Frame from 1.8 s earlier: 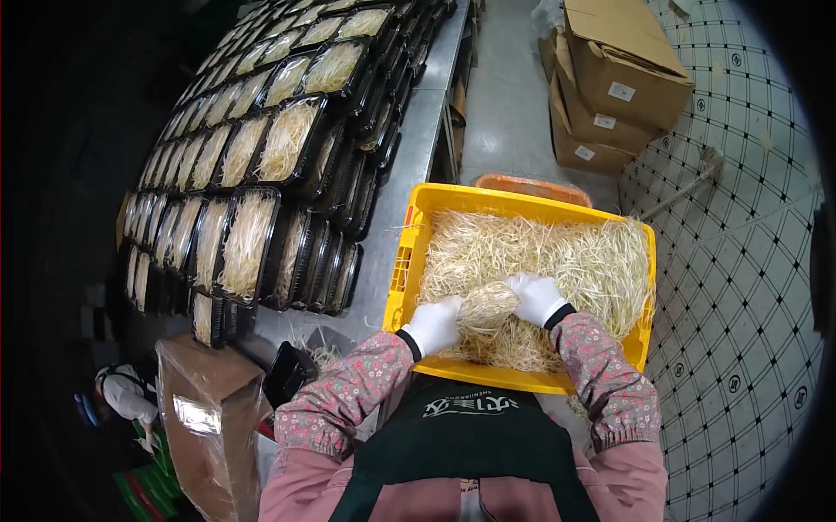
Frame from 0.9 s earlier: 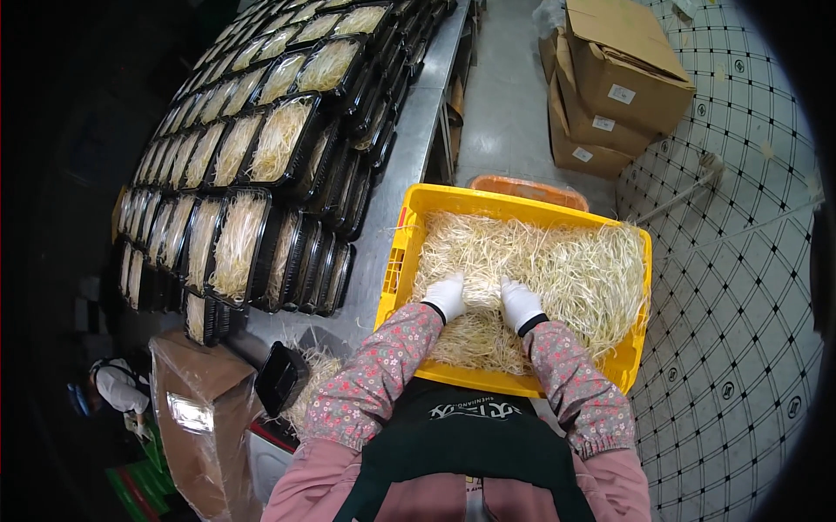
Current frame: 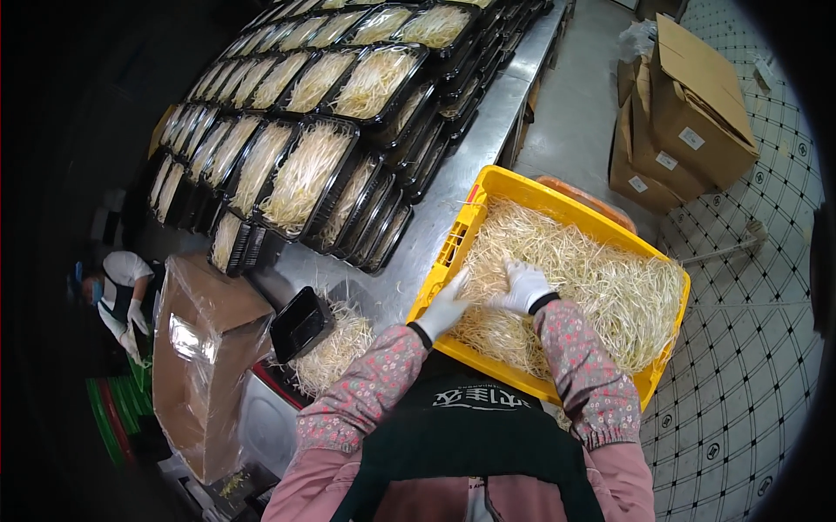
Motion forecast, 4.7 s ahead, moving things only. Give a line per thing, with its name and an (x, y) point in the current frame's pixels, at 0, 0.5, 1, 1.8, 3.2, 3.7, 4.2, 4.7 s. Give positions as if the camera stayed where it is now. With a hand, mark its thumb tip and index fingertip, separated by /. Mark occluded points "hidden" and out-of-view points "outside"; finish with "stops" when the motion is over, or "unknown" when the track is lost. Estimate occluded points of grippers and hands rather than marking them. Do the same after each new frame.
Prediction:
black plastic tray: (300, 325) (300, 325) (293, 322) (269, 372) (258, 420) stops
bunch of bean sprouts: (490, 278) (504, 272) (503, 278) (290, 379) (253, 427) stops
left hand: (466, 303)/(465, 269) (279, 328)/(260, 318) (279, 346)/(280, 347) (288, 375)/(259, 361) (263, 420)/(244, 412) (237, 431)/(222, 422) (271, 402)/(265, 394) (266, 407)/(253, 400)
right hand: (490, 308)/(511, 257) (514, 302)/(524, 248) (513, 297)/(520, 252) (305, 349)/(290, 334) (265, 352)/(266, 346) (271, 358)/(250, 332) (265, 423)/(257, 392) (341, 329)/(335, 315)

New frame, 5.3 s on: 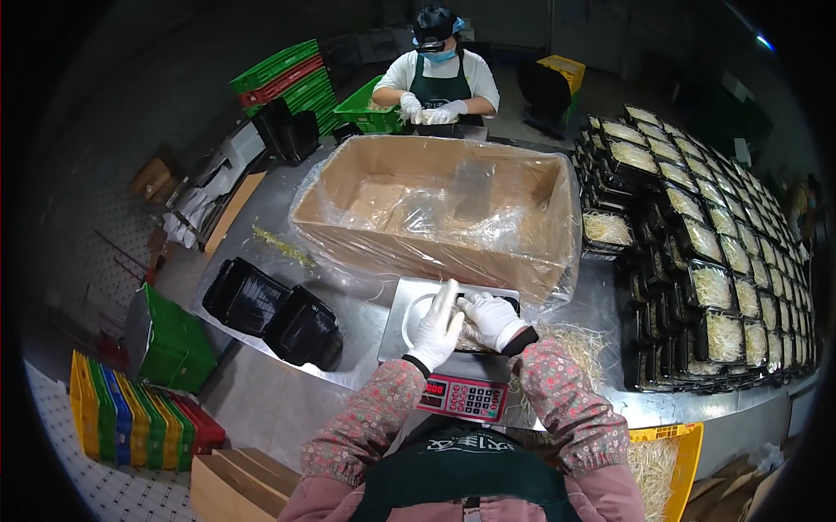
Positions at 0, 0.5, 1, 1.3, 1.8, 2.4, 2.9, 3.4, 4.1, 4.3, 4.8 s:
clear plastic lid: hidden hidden hidden hidden hidden (520, 245) (523, 242) (462, 318) (472, 323) stops
left hand: (458, 314)/(452, 284) (463, 323)/(465, 303) (461, 323)/(460, 303) (459, 314)/(454, 291) (475, 319)/(478, 303) (488, 321)/(487, 304) (406, 260)/(423, 249) (376, 284)/(366, 259) (428, 330)/(409, 286) (447, 325)/(449, 303) (445, 303)/(451, 298)
right hand: (462, 324)/(464, 305) (561, 326)/(564, 319) (464, 323)/(464, 296) (476, 329)/(486, 303) (469, 316)/(485, 296) (526, 253)/(530, 237) (555, 238)/(547, 223) (466, 349)/(466, 291) (521, 307)/(533, 261) (529, 322)/(528, 308) (512, 300)/(512, 302)

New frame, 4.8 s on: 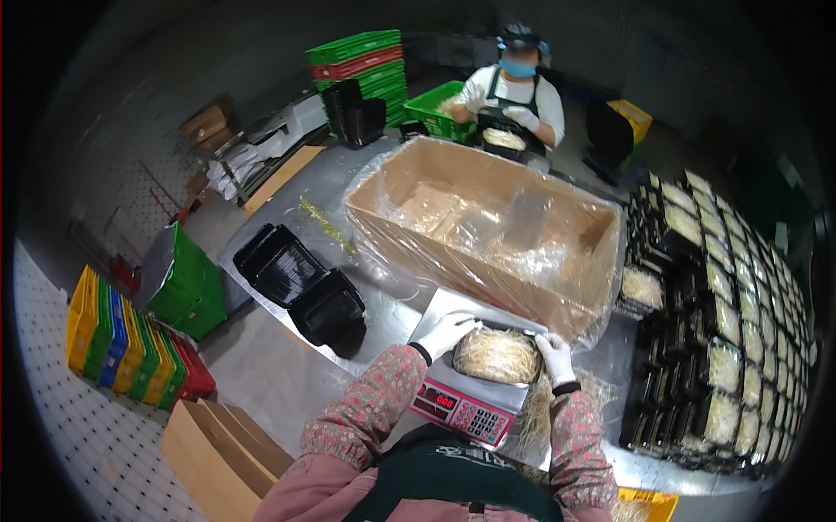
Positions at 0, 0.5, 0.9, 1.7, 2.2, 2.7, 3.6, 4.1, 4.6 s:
black plastic tray: (498, 356) (510, 361) (500, 358) (495, 354) (615, 320) (654, 281) stops
black plastic tray: hidden hidden hidden hidden (328, 314) (323, 307) (591, 379) (596, 386) (596, 386)
clear plastic lid: (498, 354) (508, 360) (498, 358) (494, 353) (618, 318) (657, 278) stops
bunch of bean sprouts: (498, 356) (504, 364) (493, 361) (494, 353) (619, 318) (657, 279) stops
left hand: (475, 325)/(480, 321) (483, 335)/(475, 330) (469, 367)/(467, 364) (454, 373)/(455, 371) (316, 319)/(315, 317) (314, 321)/(309, 322) (567, 391)/(578, 389) (601, 490)/(608, 490) (604, 505)/(608, 504)
right hand: (536, 337)/(536, 339) (551, 349)/(555, 347) (522, 386)/(541, 367) (507, 333)/(514, 318) (630, 337)/(633, 331) (648, 287)/(647, 296) outside outside outside

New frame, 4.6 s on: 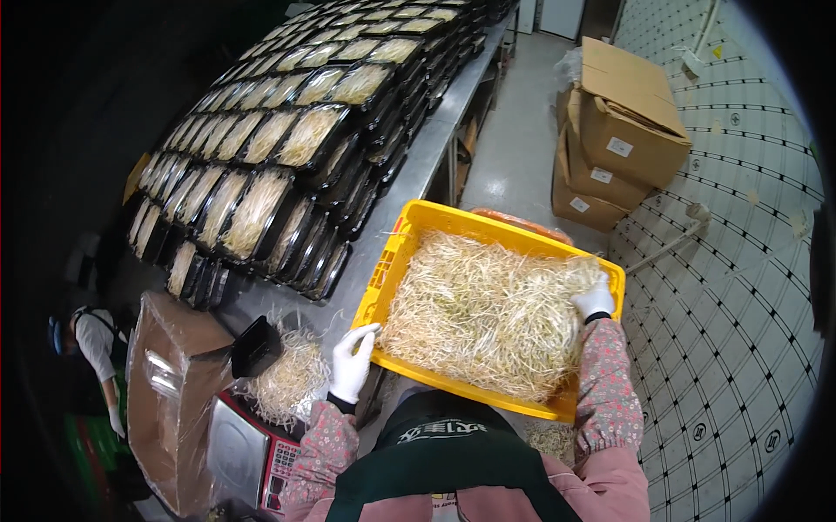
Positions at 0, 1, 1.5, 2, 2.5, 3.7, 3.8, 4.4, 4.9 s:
bunch of bean sprouts: hidden hidden (445, 288) (443, 326) (476, 278) (440, 296) (436, 296) (445, 293) (442, 302)
left hand: (371, 337)/(375, 328) (425, 349)/(431, 332) (437, 301)/(431, 275) (421, 345)/(428, 301) (407, 344)/(426, 319) (417, 321)/(406, 295) (418, 315)/(408, 297) (238, 344)/(229, 332) (242, 365)/(239, 373)
right hand: (574, 298)/(601, 274) (458, 358)/(455, 320) (449, 302)/(466, 270) (465, 340)/(464, 310) (493, 292)/(495, 265) (461, 307)/(454, 278) (453, 301)/(454, 270) (451, 317)/(459, 269) (450, 324)/(455, 280)

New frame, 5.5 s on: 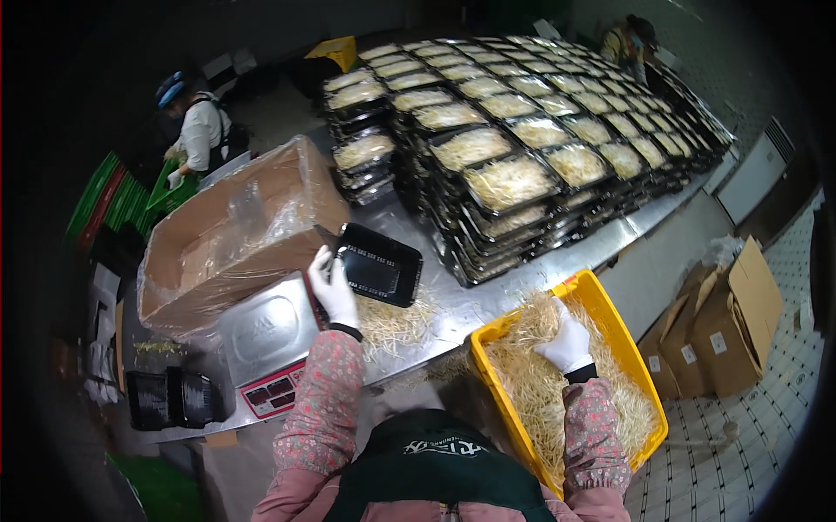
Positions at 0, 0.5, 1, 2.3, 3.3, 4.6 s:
black plastic tray: (378, 265) (290, 317) (274, 318) (240, 318) stops
bunch of bean sprouts: (536, 321) (286, 309) (271, 319) (252, 318) stops
left hand: (338, 263)/(327, 252) (283, 315)/(272, 296) (271, 328)/(259, 304) (234, 338)/(211, 319) (271, 348)/(239, 314) (281, 338)/(258, 316)
right hand: (534, 346)/(555, 298) (297, 309)/(283, 288) (279, 342)/(263, 304) (313, 296)/(289, 248) (350, 283)/(350, 262) (289, 264)/(297, 253)

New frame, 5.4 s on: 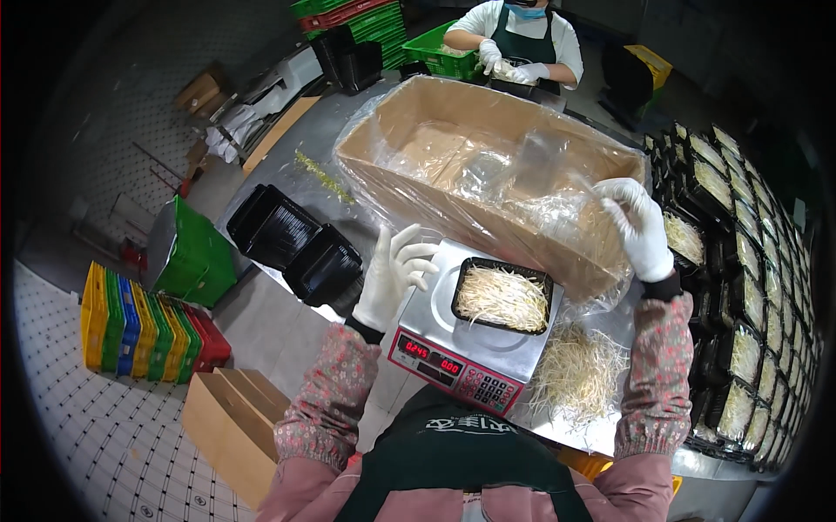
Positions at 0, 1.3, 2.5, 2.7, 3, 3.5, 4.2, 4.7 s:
black plastic tray: (503, 296) (503, 296) (507, 295) (515, 306) (568, 341) (695, 223) stops
black plastic tray: hidden hidden (330, 268) (330, 268) (330, 268) (330, 268) (324, 264) (612, 340)
clear plastic lid: (575, 209) (500, 295) (507, 293) (515, 304) (567, 339) (695, 220) stops
bunch of bean sprouts: (503, 298) (503, 298) (507, 297) (515, 308) (568, 341) (695, 223) stops
left hand: (383, 230)/(416, 228) (453, 282)/(438, 235) (463, 313)/(461, 307) (464, 309)/(457, 303) (519, 307)/(520, 293) (446, 298)/(449, 285) (328, 275)/(321, 277) (562, 351)/(573, 351)
right hand: (602, 208)/(599, 201) (596, 278)/(602, 244) (539, 327)/(549, 325) (535, 345)/(544, 349) (581, 332)/(592, 329) (685, 230)/(682, 237) (631, 323)/(628, 318) (608, 443)/(607, 438)

